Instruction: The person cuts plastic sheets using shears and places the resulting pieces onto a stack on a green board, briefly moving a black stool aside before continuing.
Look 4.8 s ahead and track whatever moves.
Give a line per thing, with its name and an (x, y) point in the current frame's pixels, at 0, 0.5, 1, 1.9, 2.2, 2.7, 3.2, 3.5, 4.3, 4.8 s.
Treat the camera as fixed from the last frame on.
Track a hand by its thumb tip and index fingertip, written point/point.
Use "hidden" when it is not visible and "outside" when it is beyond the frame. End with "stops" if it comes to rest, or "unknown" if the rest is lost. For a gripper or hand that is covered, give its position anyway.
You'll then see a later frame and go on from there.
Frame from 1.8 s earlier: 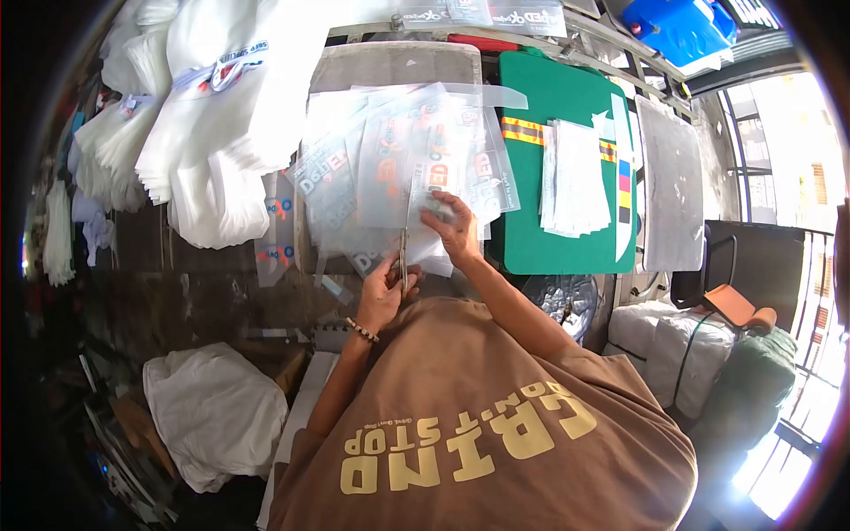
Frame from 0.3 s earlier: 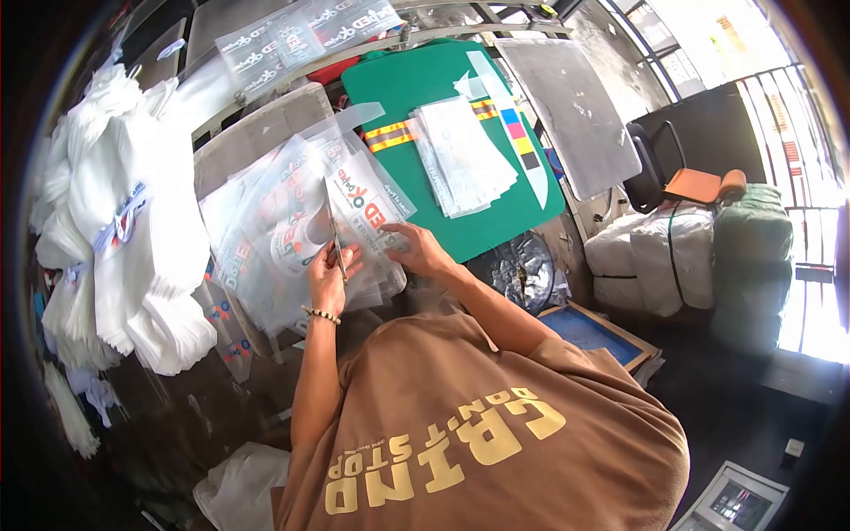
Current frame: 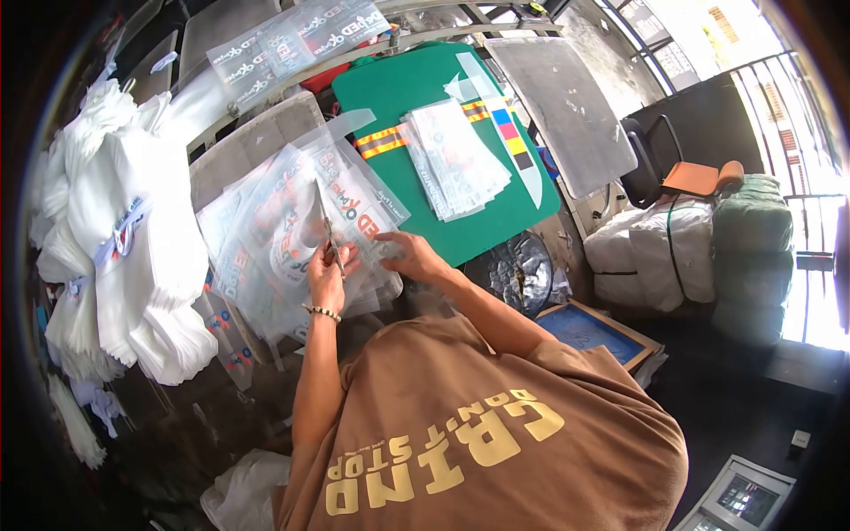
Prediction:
metal shears: (329, 235) (364, 277) (259, 258) (254, 249) (255, 247) (259, 250) (250, 244) (318, 333) (355, 315) (355, 310)
printed translucent plastic strip: (356, 206) (446, 159) (442, 158) hidden hidden hidden hidden hidden hidden hidden
printed translucent plastic strip: (295, 226) (295, 226) (302, 204) (450, 156) stops
printed translucent plastic sheet: hidden hidden hidden (306, 231) (306, 231) (305, 235) (292, 247) (283, 246) (279, 248) (273, 255)
left hand: (345, 245)/(341, 235) (364, 308)/(360, 286) (275, 276)/(258, 261) (275, 274)/(250, 258) (272, 273)/(250, 257) (273, 277)/(253, 260) (265, 272)/(241, 255) (323, 354)/(311, 326) (368, 336)/(347, 315) (368, 328)/(352, 307)
right hand: (387, 260)/(379, 232) (470, 191)/(469, 164) (296, 249)/(315, 202) (382, 200)/(395, 171) (357, 213)/(378, 170) (331, 178)/(356, 145) (386, 224)/(391, 193) (362, 257)/(365, 237) (340, 267)/(346, 246) (340, 272)/(346, 251)

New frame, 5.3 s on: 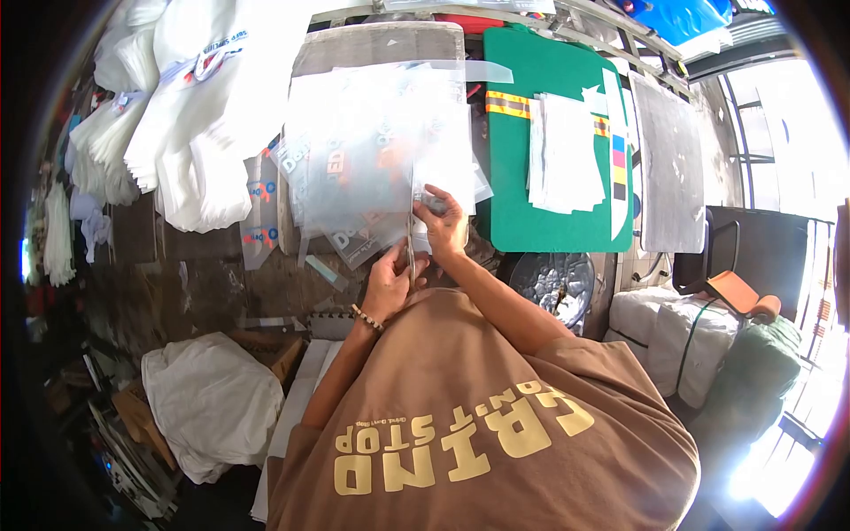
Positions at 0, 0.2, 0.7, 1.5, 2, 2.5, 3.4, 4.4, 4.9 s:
metal shears: (410, 240) (411, 233) (413, 201) (426, 145) (441, 173) (344, 161) (344, 269) (385, 235) (384, 233)
printed translucent plastic sheet: (379, 149) (376, 148) (370, 143) (417, 114) (417, 114) (417, 114) (375, 120) (369, 128) (371, 126)
printed translucent plastic strip: hidden hidden (446, 145) (469, 146) (558, 149) stops
left hand: (421, 258)/(414, 233) (421, 248)/(414, 224) (426, 226)/(423, 207) (439, 158)/(422, 146) (446, 194)/(438, 172) (361, 183)/(345, 158) (351, 287)/(341, 252) (394, 260)/(382, 234) (394, 260)/(384, 234)
right hand: (415, 202)/(425, 185) (418, 202)/(426, 185) (423, 207)/(426, 190) (450, 206)/(452, 188) (545, 195)/(558, 175) (422, 192)/(451, 174) (410, 173)/(424, 154) (405, 187)/(421, 168) (406, 187)/(420, 169)

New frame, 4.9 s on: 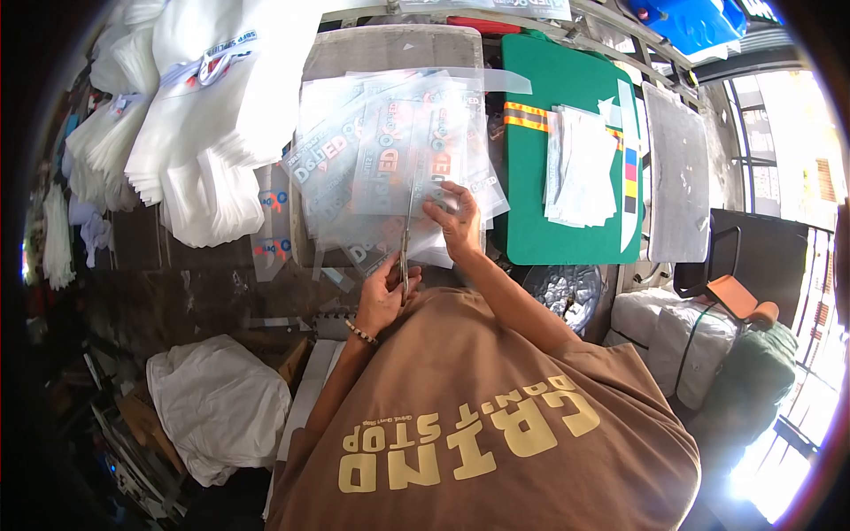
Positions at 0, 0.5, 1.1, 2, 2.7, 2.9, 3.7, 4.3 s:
metal shears: (404, 248) (411, 234) (422, 198) (444, 198) (358, 191) (355, 190) (348, 193) (325, 187)
printed translucent plastic sheet: (401, 150) (410, 152) (406, 159) (439, 143) (439, 143) (431, 134) (585, 169) (585, 169)
printed translucent plastic strip: hidden hidden (454, 155) (549, 167) (588, 169) (588, 169) hidden hidden
left hand: (415, 277)/(403, 248) (419, 259)/(409, 232) (433, 218)/(422, 199) (449, 214)/(448, 197) (371, 213)/(360, 191) (366, 216)/(356, 194) (365, 216)/(347, 192) (343, 209)/(324, 190)
right hand: (427, 203)/(440, 183) (432, 206)/(445, 185) (441, 215)/(452, 196) (542, 213)/(556, 188) (423, 161)/(459, 138) (412, 159)/(450, 130) (614, 187)/(635, 170) (427, 197)/(439, 175)

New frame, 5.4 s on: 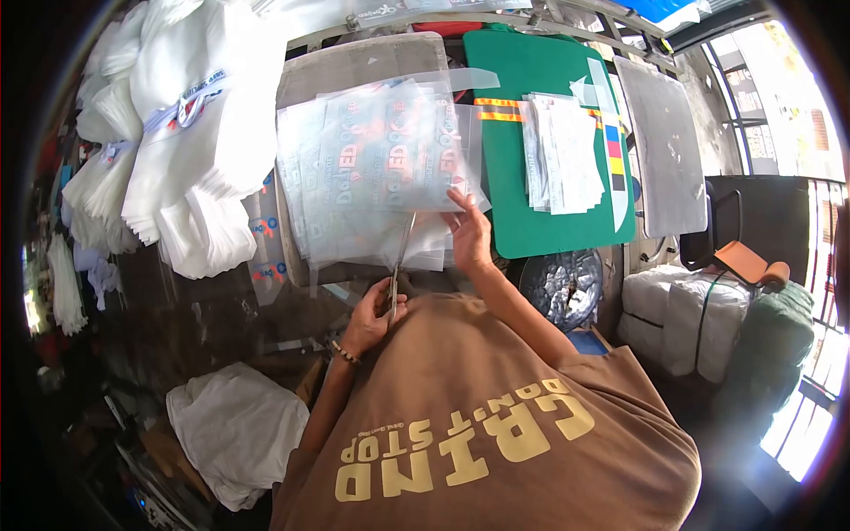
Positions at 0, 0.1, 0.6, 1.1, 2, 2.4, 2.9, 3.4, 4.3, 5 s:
metal shears: (396, 279) (397, 276) (409, 258) (417, 249) (417, 235) (419, 221) (421, 186) (424, 169) (429, 175) (356, 280)
printed translucent plastic sheet: (396, 149) (396, 148) (393, 149) (391, 151) (392, 153) (391, 154) (374, 155) (378, 145) (378, 145) (367, 151)
printed translucent plastic strip: hidden hidden hidden hidden hidden hidden (452, 160) (458, 154) (562, 153) (562, 153)
left hand: (402, 305)/(392, 278) (403, 305)/(393, 277) (414, 284)/(404, 259) (423, 271)/(413, 248) (427, 254)/(419, 232) (429, 240)/(425, 222) (434, 206)/(427, 194) (437, 174)/(427, 164) (435, 198)/(427, 180) (363, 311)/(354, 279)
right hand: (466, 196)/(452, 190) (448, 201)/(444, 192) (428, 199)/(447, 181) (428, 203)/(446, 184) (430, 205)/(438, 188) (432, 208)/(440, 193) (441, 215)/(442, 198) (444, 214)/(447, 198) (520, 197)/(525, 204) (395, 186)/(405, 167)

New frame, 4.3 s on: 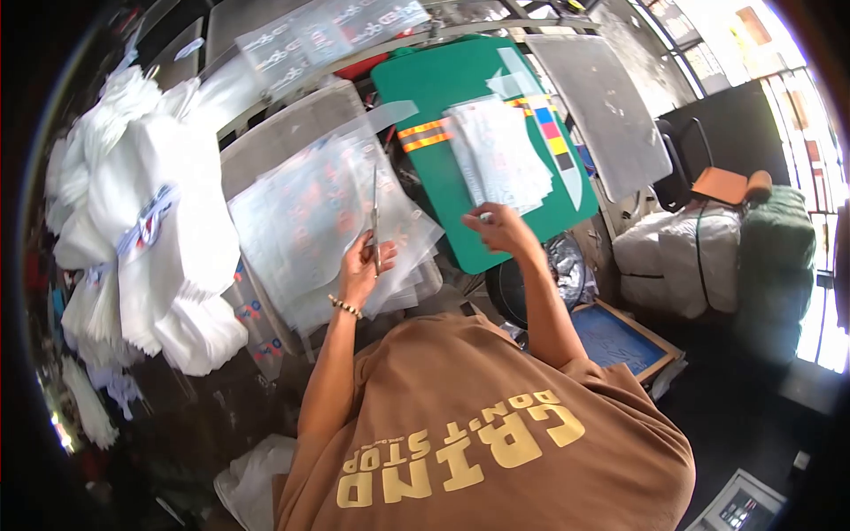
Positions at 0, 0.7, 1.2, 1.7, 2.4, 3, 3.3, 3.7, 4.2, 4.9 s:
metal shears: (375, 223) (341, 338) (356, 302) (356, 301) (356, 299) (356, 280) (354, 268) (345, 239) (351, 217) (366, 289)
printed translucent plastic sheet: (323, 212) (311, 221) (315, 226) (316, 224) (319, 220) (323, 226) (314, 234) (311, 232) (319, 218) (319, 218)
printed translucent plastic strip: hidden hidden hidden hidden hidden hidden (350, 209) (356, 208) (372, 204) (495, 158)
left hand: (385, 244)/(376, 228) (355, 364)/(339, 337) (371, 326)/(357, 305) (372, 324)/(356, 303) (371, 322)/(359, 302) (369, 299)/(357, 280) (368, 286)/(360, 270) (359, 255)/(350, 241) (365, 229)/(361, 218) (373, 299)/(367, 275)
right hand: (463, 217)/(473, 219) (346, 245)/(352, 222) (354, 254)/(353, 231) (360, 252)/(359, 231) (361, 250)/(359, 230) (369, 252)/(365, 231) (370, 254)/(369, 232) (382, 260)/(379, 237) (402, 260)/(398, 234) (434, 198)/(445, 180)

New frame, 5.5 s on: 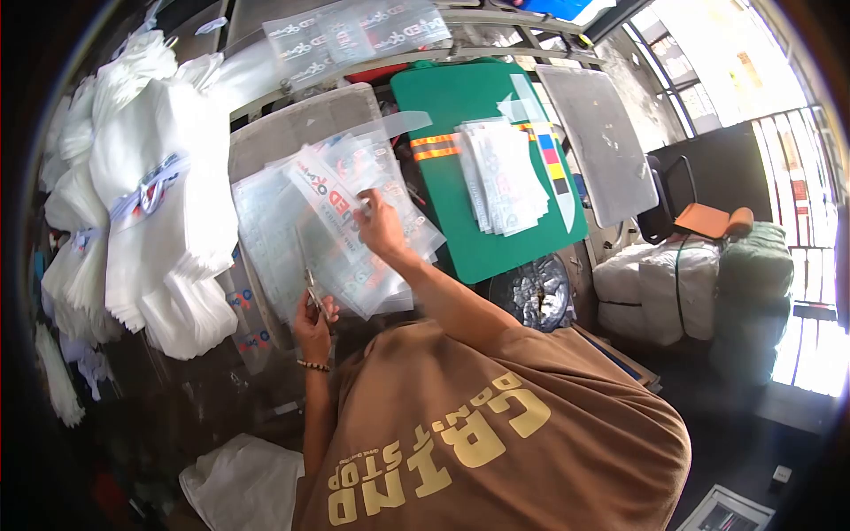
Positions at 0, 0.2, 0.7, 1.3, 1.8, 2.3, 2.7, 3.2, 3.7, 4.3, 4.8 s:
metal shears: (309, 280) (310, 282) (309, 281) (306, 274) (305, 255) (299, 283) (321, 306) (320, 263) (319, 274) (313, 268) (377, 339)
printed translucent plastic sheet: (327, 196) (442, 170) (500, 175) stops
printed translucent plastic sheet: hidden (353, 221) (353, 221) (353, 221) (346, 223) (353, 225) (352, 231) (351, 210) (334, 226) (350, 207) (346, 219)
left hand: (325, 302)/(310, 285) (326, 302)/(310, 285) (329, 297)/(313, 282) (329, 295)/(308, 282) (321, 279)/(302, 263) (321, 302)/(299, 286) (335, 318)/(318, 303) (338, 290)/(313, 270) (339, 295)/(309, 278) (333, 293)/(316, 284) (396, 370)/(374, 342)
right hand: (355, 211)/(363, 191) (469, 175)/(475, 155) (516, 191)/(535, 177) (508, 186)/(526, 170) (418, 223)/(430, 205) (423, 235)/(426, 216) (425, 198)/(416, 180) (428, 183)/(434, 143) (428, 226)/(418, 207) (414, 252)/(418, 231) (401, 259)/(402, 237)

